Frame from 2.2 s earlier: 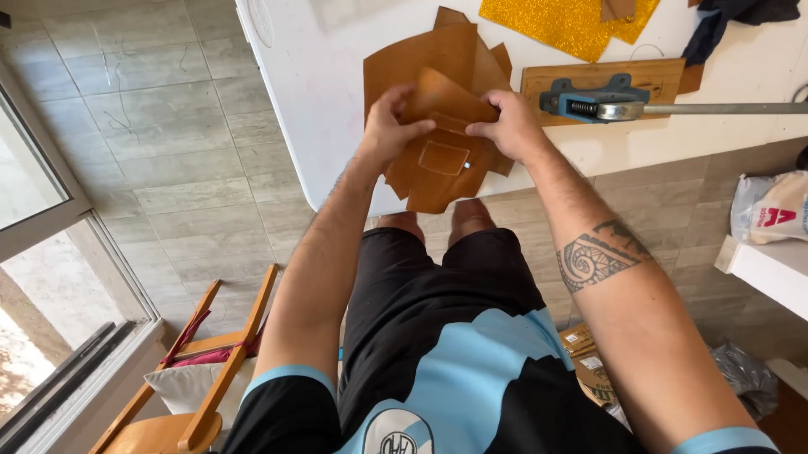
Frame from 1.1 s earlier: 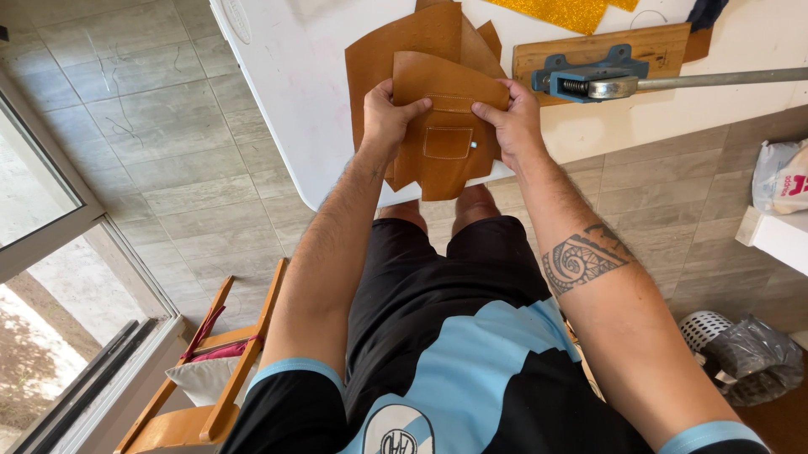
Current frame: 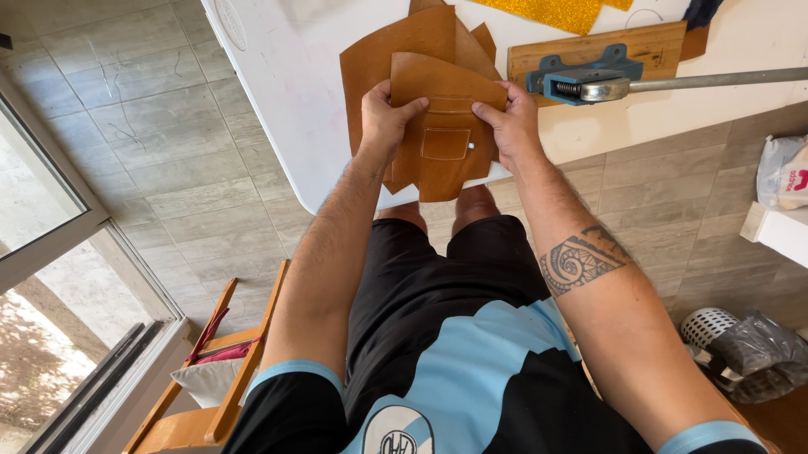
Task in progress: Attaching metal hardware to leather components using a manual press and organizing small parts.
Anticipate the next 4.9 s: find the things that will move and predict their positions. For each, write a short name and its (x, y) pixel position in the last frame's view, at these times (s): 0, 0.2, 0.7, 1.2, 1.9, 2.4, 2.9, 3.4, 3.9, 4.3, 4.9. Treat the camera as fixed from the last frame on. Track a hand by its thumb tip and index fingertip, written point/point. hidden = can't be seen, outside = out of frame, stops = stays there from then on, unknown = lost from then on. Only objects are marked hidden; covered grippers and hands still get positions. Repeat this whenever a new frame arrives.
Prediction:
brown leather panel with stitched pocket: (446, 126) (447, 126) (446, 125) (452, 120) (503, 104) (502, 101) (500, 101) (504, 96) (514, 90) (519, 88) (521, 88)
metal press lever with blue grip: (730, 78) (730, 78) (730, 78) (730, 78) (730, 78) (730, 78) (714, 96) (557, 145) (416, 174) (389, 183) (392, 162)
left hand: (428, 101)/(415, 94) (428, 101)/(417, 91) (427, 96)/(410, 82) (434, 92)/(425, 75) (489, 74)/(482, 53) (490, 71)/(484, 50) (487, 73)/(482, 51) (490, 73)/(485, 43) (501, 67)/(486, 29) (504, 66)/(494, 35) (506, 68)/(494, 37)
right hand: (472, 104)/(486, 85) (473, 103)/(487, 83) (471, 98)/(484, 81) (483, 109)/(493, 87) (541, 90)/(556, 81) outside/(768, 57) outside (780, 136)/(728, 123) (557, 130)/(568, 138) (502, 132)/(528, 141) (462, 128)/(501, 134)

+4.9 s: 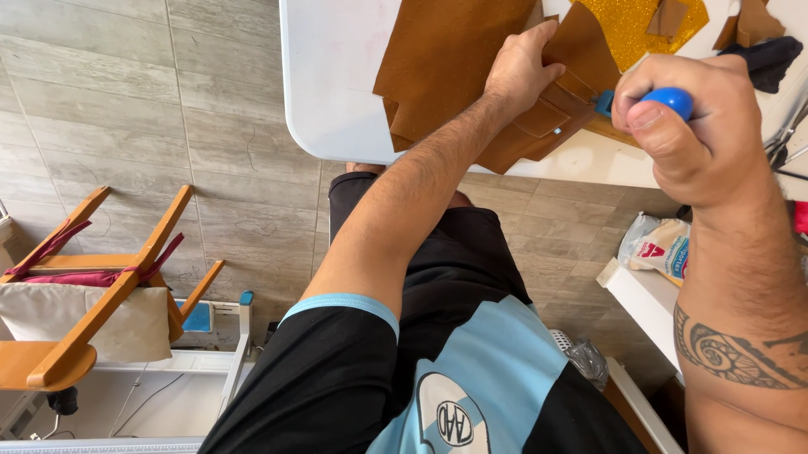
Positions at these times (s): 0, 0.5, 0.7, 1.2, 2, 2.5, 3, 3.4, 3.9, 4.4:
metal press lever with blue grip: (656, 103) (656, 104) (647, 104) (629, 94) (628, 97) (629, 89) (598, 88) (599, 86) (600, 87) (587, 77)
left hand: (560, 69)/(561, 34) (562, 69)/(560, 31) (562, 70)/(562, 38) (560, 72)/(564, 35) (562, 69)/(558, 39) (561, 71)/(560, 39) (560, 73)/(563, 33) (561, 70)/(557, 38) (563, 71)/(559, 35) (560, 71)/(558, 51)
right hand: (629, 103)/(628, 126) (636, 101)/(635, 125) (625, 102)/(628, 123) (600, 92)/(609, 117) (602, 92)/(611, 120) (596, 86)/(609, 115) (562, 89)/(591, 114) (571, 85)/(593, 110) (574, 86)/(596, 110) (555, 73)/(591, 104)

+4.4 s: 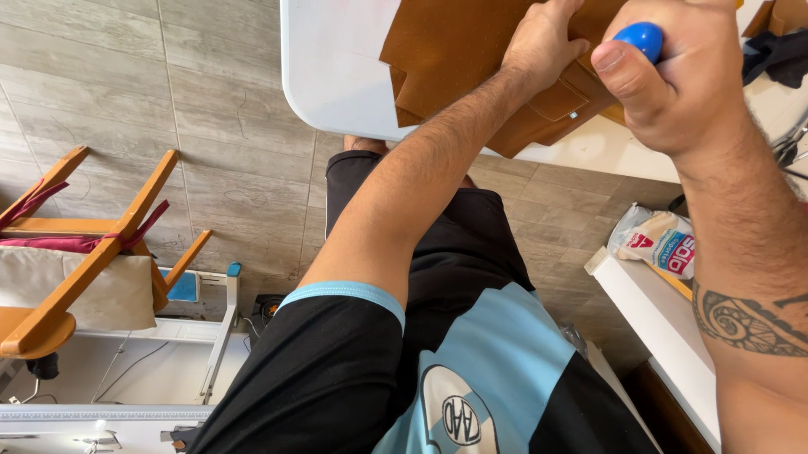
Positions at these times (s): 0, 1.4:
brown leather panel with stitched pocket: (571, 81) (553, 96)
left hand: (581, 45)/(581, 22) (591, 23)/(584, 15)
right hand: (595, 40)/(626, 80) (562, 63)/(638, 87)

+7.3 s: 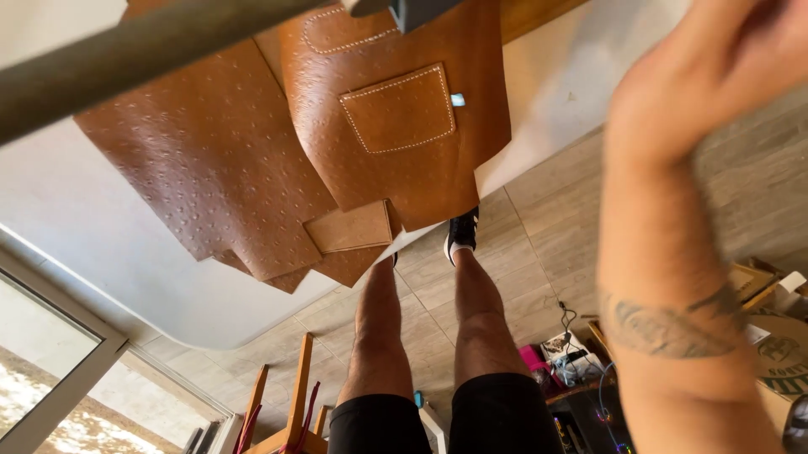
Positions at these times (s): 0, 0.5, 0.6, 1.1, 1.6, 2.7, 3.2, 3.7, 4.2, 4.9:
brown leather panel with stitched pocket: (394, 95) (394, 95) (394, 95) (394, 95) (394, 95) hidden (394, 100) (384, 115) (381, 115) (412, 106)
metal press lever with blue grip: hidden (63, 222) (92, 216) (102, 206) (75, 201) hidden hidden outside hidden hidden

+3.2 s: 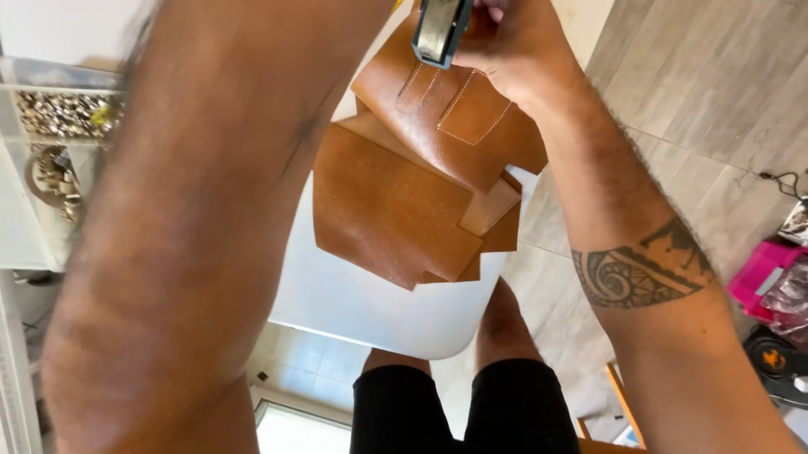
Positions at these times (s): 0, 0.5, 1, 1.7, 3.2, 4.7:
brown leather panel with stitched pocket: (462, 106) (463, 117) (460, 122) (474, 103) (487, 108) (409, 220)
right hand: (427, 69)/(447, 21) (427, 64)/(455, 54) (429, 79)/(446, 41) (523, 114)/(571, 74) (578, 134)/(584, 130) (473, 229)/(484, 206)

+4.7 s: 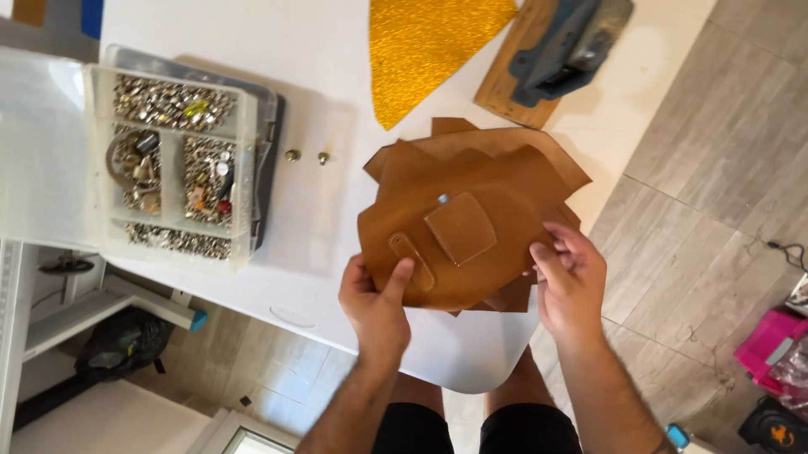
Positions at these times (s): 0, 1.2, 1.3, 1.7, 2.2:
brown leather panel with stitched pocket: (462, 230) (461, 204) (461, 203) (463, 191) (459, 162)
left hand: (413, 259)/(390, 252) (429, 273)/(402, 262) (432, 272)/(404, 256) (457, 256)/(424, 232) (454, 221)/(418, 201)
right hand: (533, 244)/(546, 222) (475, 257)/(487, 236) (476, 253)/(488, 233) (486, 240)/(496, 222) (486, 215)/(497, 195)

